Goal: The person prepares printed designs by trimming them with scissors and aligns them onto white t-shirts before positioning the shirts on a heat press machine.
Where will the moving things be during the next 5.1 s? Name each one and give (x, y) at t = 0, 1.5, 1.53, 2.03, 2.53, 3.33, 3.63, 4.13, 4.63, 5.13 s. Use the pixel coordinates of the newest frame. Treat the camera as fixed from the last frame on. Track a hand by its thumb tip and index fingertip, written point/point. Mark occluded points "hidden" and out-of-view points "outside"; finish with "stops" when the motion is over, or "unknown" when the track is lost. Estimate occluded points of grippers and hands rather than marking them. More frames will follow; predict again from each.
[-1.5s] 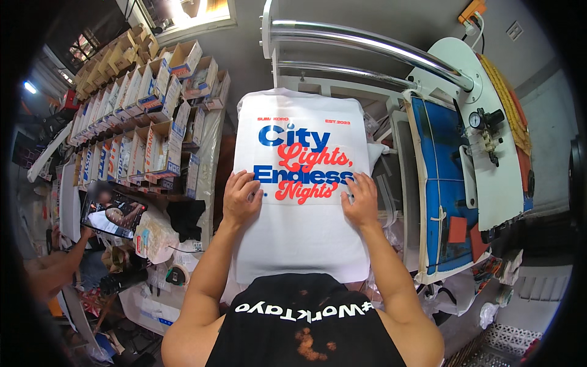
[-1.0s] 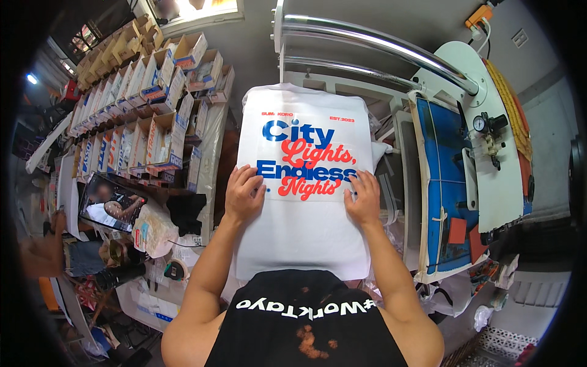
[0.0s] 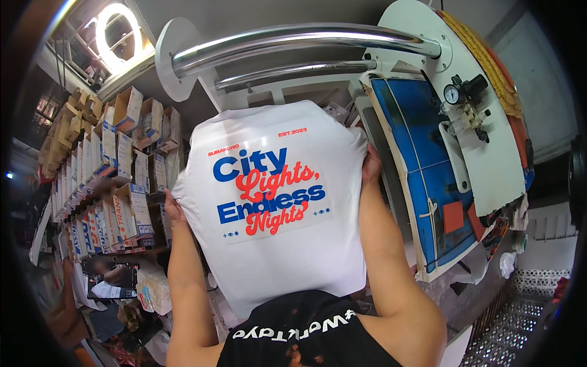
left hand: (166, 189)/(184, 179) (190, 200)/(191, 198) (195, 205)/(191, 201) (228, 225)/(224, 218) (229, 225)/(223, 219) (169, 189)/(196, 167) (157, 189)/(180, 167) (154, 190)/(176, 169) (158, 192)/(173, 175) (169, 175)/(183, 163)
right hand: (369, 144)/(359, 135) (350, 163)/(350, 157) (347, 173)/(351, 163) (322, 208)/(324, 195) (322, 209)/(325, 196) (342, 152)/(333, 155) (330, 151)/(326, 169) (373, 140)/(360, 132) (370, 142)/(358, 133) (384, 144)/(381, 139)

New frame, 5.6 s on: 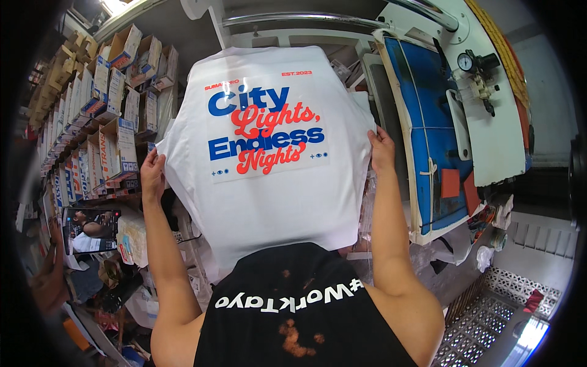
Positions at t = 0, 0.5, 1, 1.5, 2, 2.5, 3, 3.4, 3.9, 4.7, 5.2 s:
white City Lights t-shirt: (270, 154) (277, 148) (279, 147) (268, 146) (267, 131) stops
sliding heat press head with blue platen: (449, 119) (449, 119) (449, 119) (449, 119) (449, 119) (449, 119) (447, 110) (409, 117) (344, 182) (414, 214) (414, 214)
left hand: (161, 153)/(159, 145) (159, 164)/(158, 150) (157, 163)/(155, 158) (156, 166)/(153, 161) (222, 197)/(216, 181) (226, 194)/(219, 180) (222, 197)/(216, 183) (218, 188)/(212, 175) (206, 223)/(205, 221) (285, 317)/(282, 314) (325, 342)/(322, 342)
right hand: (369, 130)/(369, 124) (382, 130)/(386, 129) (383, 131)/(384, 126) (373, 137)/(377, 133) (321, 179)/(326, 161) (342, 174)/(350, 157) (479, 169)/(478, 172) (446, 179)/(450, 175) (383, 266)/(472, 270) (438, 336)/(503, 279) outside

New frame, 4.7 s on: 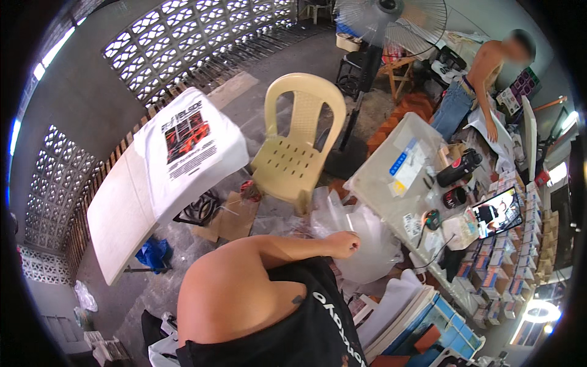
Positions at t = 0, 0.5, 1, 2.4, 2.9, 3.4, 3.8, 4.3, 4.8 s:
white t-shirt with red car print: (188, 147) (188, 147) (169, 132) (175, 126) (191, 127) (195, 132) (195, 132) (194, 133) (204, 141)
translucent transfer film sheet: (188, 139) (188, 139) (188, 139) (220, 135) (342, 119) (329, 260) (362, 233) (356, 230) hidden
left hand: (354, 251)/(355, 249) (246, 221)/(247, 218) (173, 171)/(167, 160) (167, 173)/(165, 162) (175, 167)/(174, 154) (197, 148)/(197, 134) (196, 159)/(192, 147) (171, 162)/(163, 157) (166, 119)/(161, 124)
right hand: (461, 365)/outside (369, 306)/(374, 303) (197, 180)/(199, 178) (244, 110)/(246, 106) (370, 168)/(372, 167) (291, 301)/(299, 300) (385, 243)/(392, 247) (361, 254)/(366, 253) (242, 287)/(244, 292)

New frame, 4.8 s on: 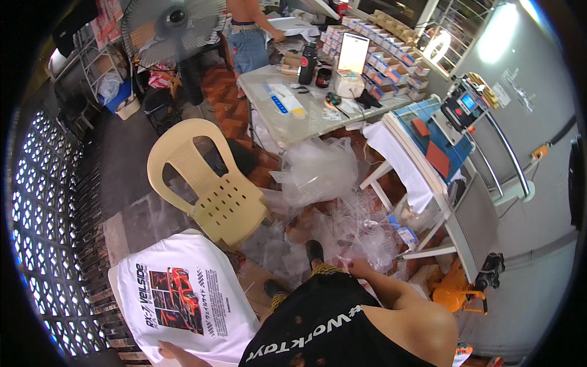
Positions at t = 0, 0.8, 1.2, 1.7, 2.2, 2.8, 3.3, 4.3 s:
sliding heat press head with blue platen: (440, 128) (440, 128) (440, 128) (440, 128) (440, 128) (440, 128) (440, 128) (451, 122)
white t-shirt with red car print: (183, 298) (363, 262) (415, 280) (484, 255) (485, 253) (490, 211) (470, 222) (466, 174)
left hand: (155, 338)/(159, 345) (369, 269)/(377, 262) (392, 259)/(395, 259) (453, 242)/(456, 234) (459, 205)/(461, 198) (492, 146)/(489, 142) (475, 175)/(476, 166) (448, 111)/(446, 104)
right hand: (346, 269)/(349, 269) (364, 306)/(353, 304) (442, 276)/(444, 274) (507, 285)/(511, 283) (505, 307)/(507, 302) (525, 232)/(525, 232) (493, 217)/(496, 212) (487, 212)/(485, 211)

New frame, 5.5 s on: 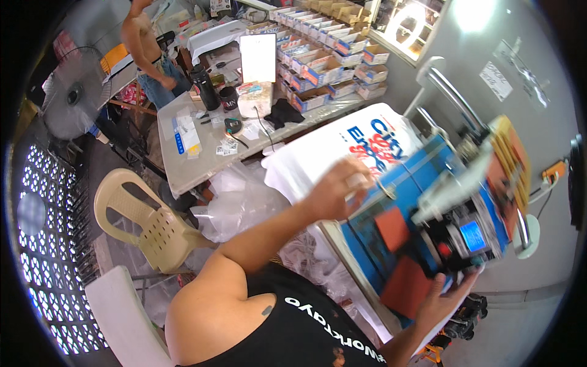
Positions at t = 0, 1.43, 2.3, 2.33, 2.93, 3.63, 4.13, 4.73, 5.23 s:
sliding heat press head with blue platen: (440, 216) (463, 283) (463, 274) stops
Rebisco snack packet: (251, 89) (244, 88) (268, 182) (265, 186) (280, 190) (233, 189) (216, 189) stops
yellow biscuit: hidden hidden hidden hidden (236, 219) (105, 179) hidden hidden (253, 98)
left hand: (362, 191)/(370, 185) (237, 89)/(234, 91) (259, 172)/(282, 178) (259, 173)/(281, 180) (239, 215)/(245, 214) (111, 177)/(106, 165) (109, 192)/(99, 179) (134, 162)/(124, 162) (251, 101)/(251, 95)
right hand: (445, 274)/(477, 269) (484, 336)/(485, 343) (255, 198)/(275, 156) (253, 199)/(269, 158) (278, 189)/(292, 177) (239, 222)/(243, 207) (308, 302)/(316, 304) (304, 281)/(308, 284) (300, 269)/(303, 271)

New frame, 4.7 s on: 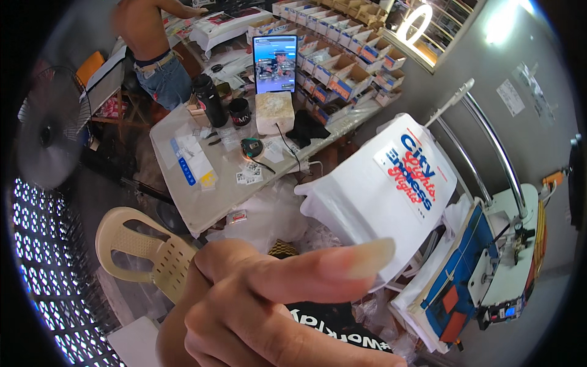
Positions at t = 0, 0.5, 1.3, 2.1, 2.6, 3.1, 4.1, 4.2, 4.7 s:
white City Lights t-shirt: (390, 193) (390, 193) (390, 193) (388, 192) (477, 176) (74, 328) outside stops
left hand: outside (279, 127)/(277, 120) (286, 213)/(280, 212) (298, 165)/(304, 181) (324, 95)/(352, 96) unknown
right hand: (339, 298)/(341, 299) (333, 286)/(334, 287) (322, 307)/(319, 309) (388, 289)/(380, 283) unknown

